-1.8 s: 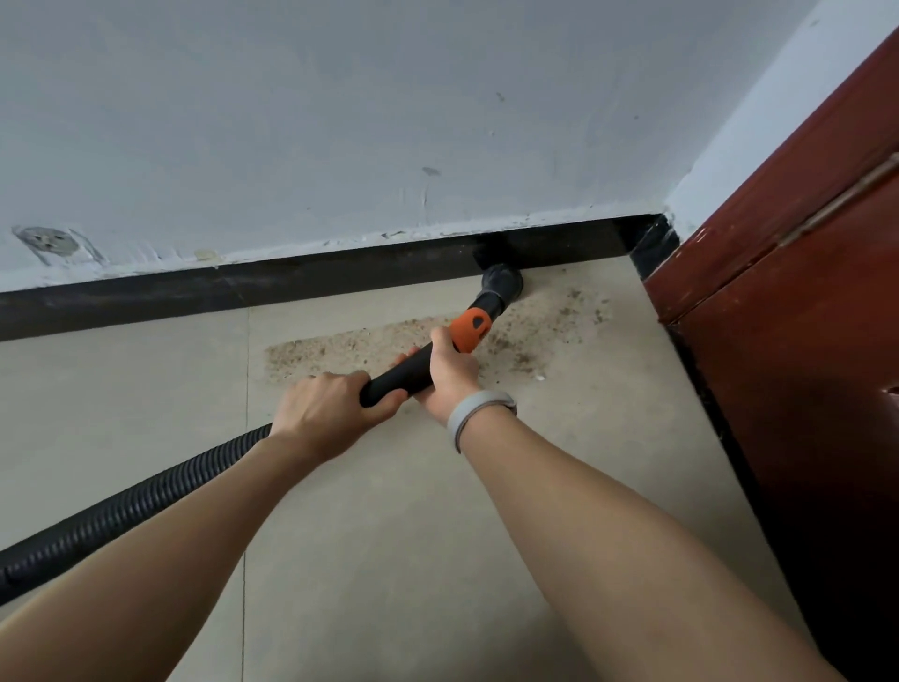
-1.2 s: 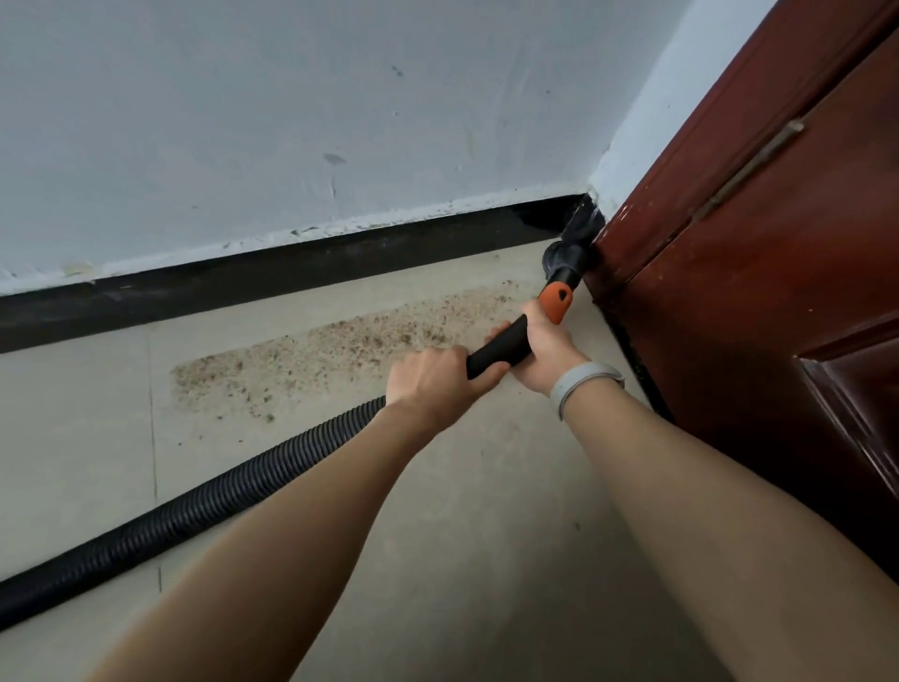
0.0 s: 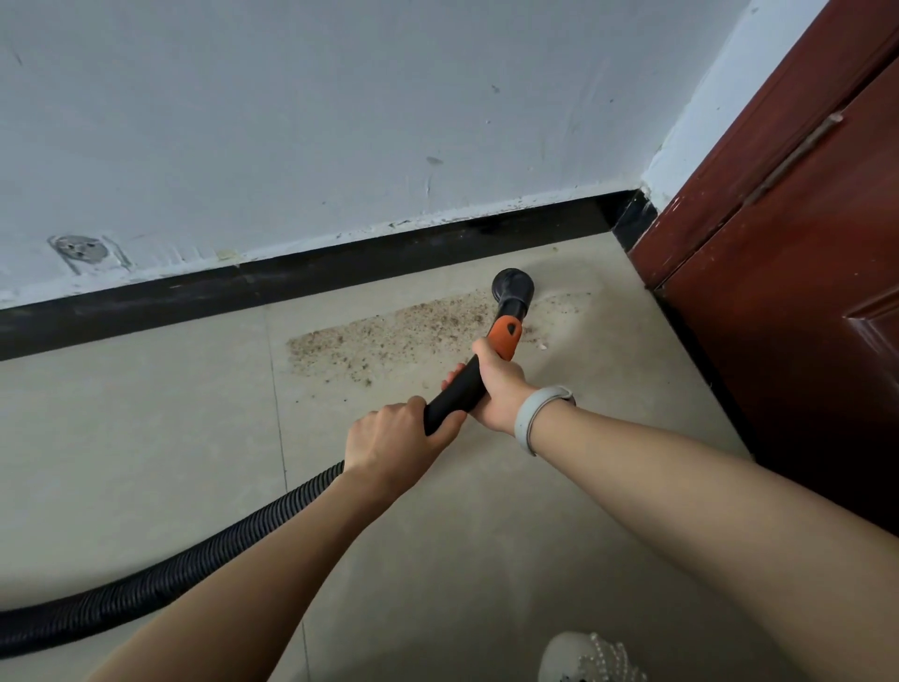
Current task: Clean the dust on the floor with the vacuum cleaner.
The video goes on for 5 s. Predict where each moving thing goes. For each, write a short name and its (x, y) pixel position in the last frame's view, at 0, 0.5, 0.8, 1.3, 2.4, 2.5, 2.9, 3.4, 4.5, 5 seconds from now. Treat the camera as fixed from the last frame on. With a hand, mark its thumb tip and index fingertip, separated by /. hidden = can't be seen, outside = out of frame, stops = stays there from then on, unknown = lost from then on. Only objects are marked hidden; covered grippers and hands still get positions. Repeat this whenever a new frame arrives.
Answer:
black vacuum hose with orange collar and brush nozzle: (503, 337) (426, 360) (367, 381) (263, 419) (213, 541) (217, 528) (235, 464) (168, 590) (189, 522) (310, 477)
left hand: (456, 409)/(416, 426) (381, 445)/(342, 475) (323, 479)/(283, 517) (227, 539)/(189, 582) (179, 595)/(130, 654) (183, 580)/(133, 639) (216, 505)/(178, 560) (140, 654)/outside (170, 575)/(125, 647) (288, 522)/(245, 567)
right hand: (462, 351)/(464, 361) (390, 379)/(392, 392) (329, 411)/(335, 419) (227, 458)/(235, 465) (228, 482)/(224, 506) (231, 470)/(233, 490) (246, 416)/(244, 438) (177, 529)/(195, 538) (190, 470)/(200, 486) (319, 430)/(322, 447)

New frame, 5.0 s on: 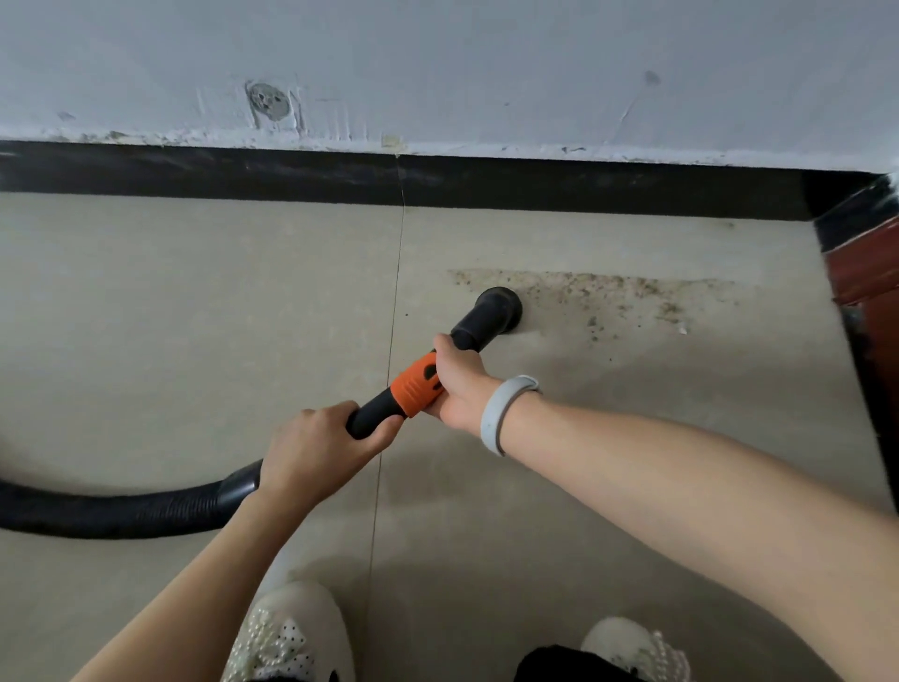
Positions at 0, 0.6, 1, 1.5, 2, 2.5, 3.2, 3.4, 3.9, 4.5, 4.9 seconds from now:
black vacuum hose with orange collar and brush nozzle: (417, 384) (549, 387) (661, 386) (738, 356) (647, 362) (543, 352) (395, 349) (372, 379) (348, 423) (386, 376) (405, 365)
left hand: (392, 417)/(348, 443) (529, 414)/(474, 420) (641, 412)/(580, 405) (711, 390)/(659, 377) (624, 396)/(582, 390) (524, 392)/(486, 400) (378, 393)/(349, 415) (352, 417)/(321, 446) (327, 462)/(290, 490) (359, 416)/(319, 444) (378, 398)/(338, 430)
right hand: (433, 343)/(430, 360) (567, 352)/(559, 365) (670, 350)/(664, 365) (736, 314)/(728, 332) (648, 317)/(644, 335) (545, 308)/(545, 326) (395, 300)/(394, 323) (375, 324)/(373, 348) (359, 364)/(357, 386) (405, 313)/(397, 341) (428, 300)/(418, 340)

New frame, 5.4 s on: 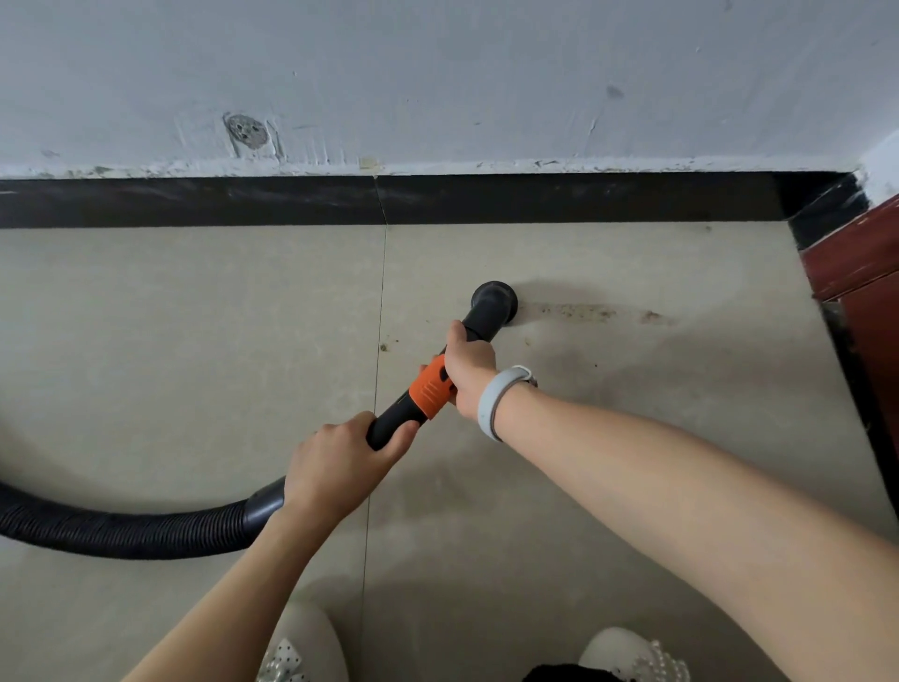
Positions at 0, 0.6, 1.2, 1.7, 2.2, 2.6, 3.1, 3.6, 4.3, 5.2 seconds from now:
black vacuum hose with orange collar and brush nozzle: (433, 387) (575, 366) (496, 326) (437, 312) (389, 407) (273, 488) (306, 433) (326, 477) (372, 379) (492, 436)
left hand: (407, 425)/(367, 451) (551, 390)/(497, 405) (464, 353)/(421, 364) (411, 341)/(372, 361) (350, 449)/(313, 458) (237, 542)/(183, 560) (271, 481)/(223, 501) (285, 520)/(244, 528) (342, 418)/(301, 437) (445, 457)/(411, 438)
right hand: (451, 324)/(442, 355) (598, 317)/(581, 342) (519, 276)/(503, 301) (458, 264)/(447, 292) (416, 348)/(407, 375) (310, 413)/(305, 441) (332, 365)/(326, 393) (370, 408)/(358, 435) (396, 321)/(389, 347) (540, 387)/(515, 406)

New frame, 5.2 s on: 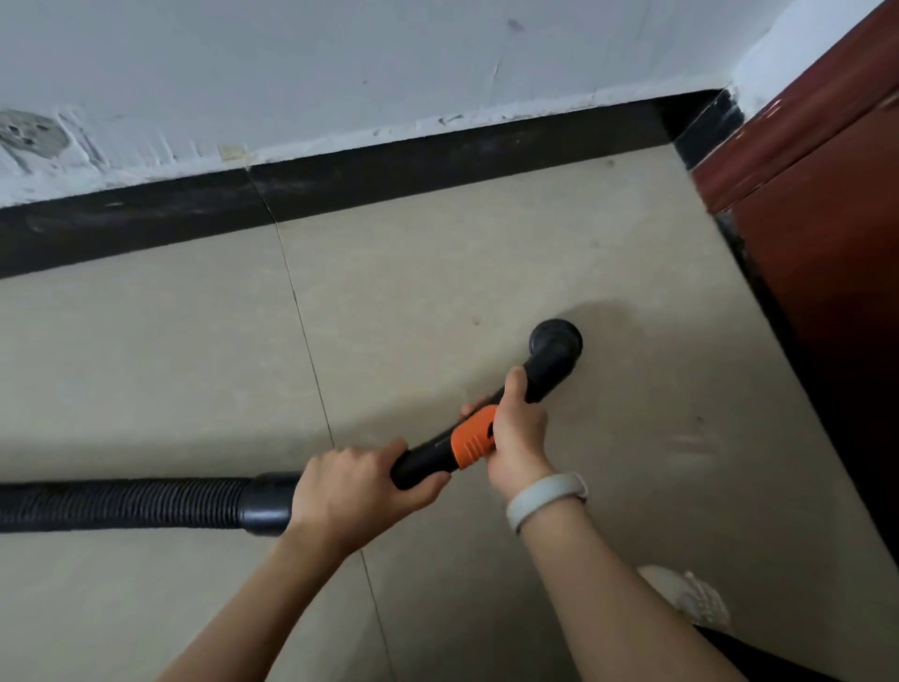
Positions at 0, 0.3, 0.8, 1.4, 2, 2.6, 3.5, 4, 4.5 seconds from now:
black vacuum hose with orange collar and brush nozzle: (475, 435) (466, 394) (499, 479) (518, 429) (625, 406) (706, 378) (667, 297) (626, 231) (653, 211)
left hand: (438, 478)/(389, 466) (434, 436)/(381, 439) (467, 524)/(417, 508) (491, 471)/(439, 468) (610, 440)/(554, 437) (692, 410)/(643, 413) (668, 333)/(615, 351) (623, 259)/(580, 283) (648, 236)/(601, 253)
right hand: (505, 366)/(486, 394) (488, 327)/(477, 354) (541, 414)/(523, 440) (549, 366)/(536, 388) (644, 346)/(630, 368) (717, 327)/(697, 350) (662, 247)/(656, 271) (621, 182)/(615, 206) (657, 167)/(649, 189)

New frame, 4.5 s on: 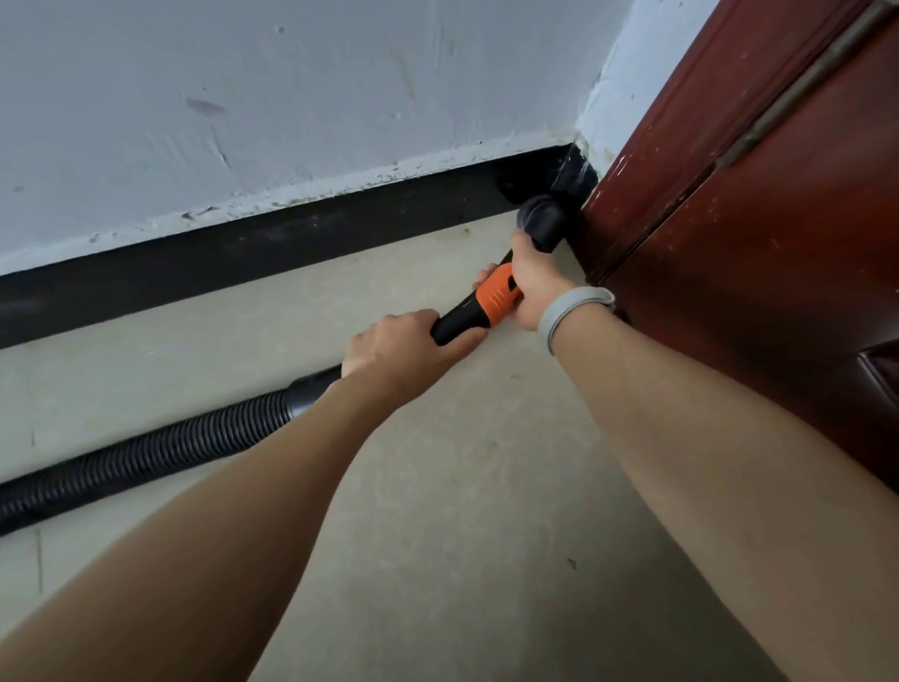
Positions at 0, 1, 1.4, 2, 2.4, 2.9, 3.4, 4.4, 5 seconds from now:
black vacuum hose with orange collar and brush nozzle: (499, 293) (361, 487) (384, 576) (342, 445) (239, 490) (16, 573) (97, 528) (475, 510) (566, 493)
left hand: (480, 330)/(431, 351) (334, 558)/(277, 578) (338, 659)/(274, 666) (317, 511)/(260, 537) (198, 562)/(145, 594) outside (62, 614)/(21, 665) (436, 568)/(370, 580) (522, 543)/(462, 539)
right hand: (508, 237)/(501, 263) (373, 391)/(371, 430) (416, 466)/(406, 505) (359, 355)/(354, 395) (255, 395)/(255, 431) outside/(38, 496) (101, 427)/(100, 475) (496, 428)/(481, 457) (577, 413)/(560, 436)

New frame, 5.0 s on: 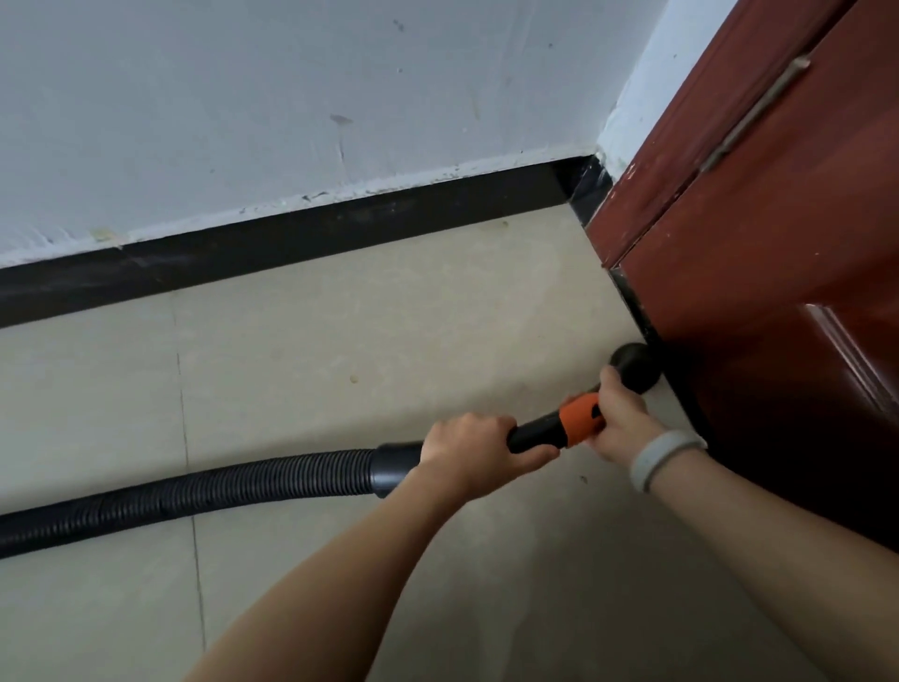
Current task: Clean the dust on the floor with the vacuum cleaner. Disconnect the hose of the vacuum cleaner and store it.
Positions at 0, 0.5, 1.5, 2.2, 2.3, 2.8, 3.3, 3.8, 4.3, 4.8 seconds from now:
black vacuum hose with orange collar and brush nozzle: (582, 418) (340, 369) (85, 574) hidden hidden hidden hidden hidden hidden hidden
left hand: (548, 442)/(501, 444) (309, 413)/(273, 443) outside unknown
right hand: (591, 363)/(577, 384) (346, 311)/(344, 343) (117, 466)/(125, 512) unknown

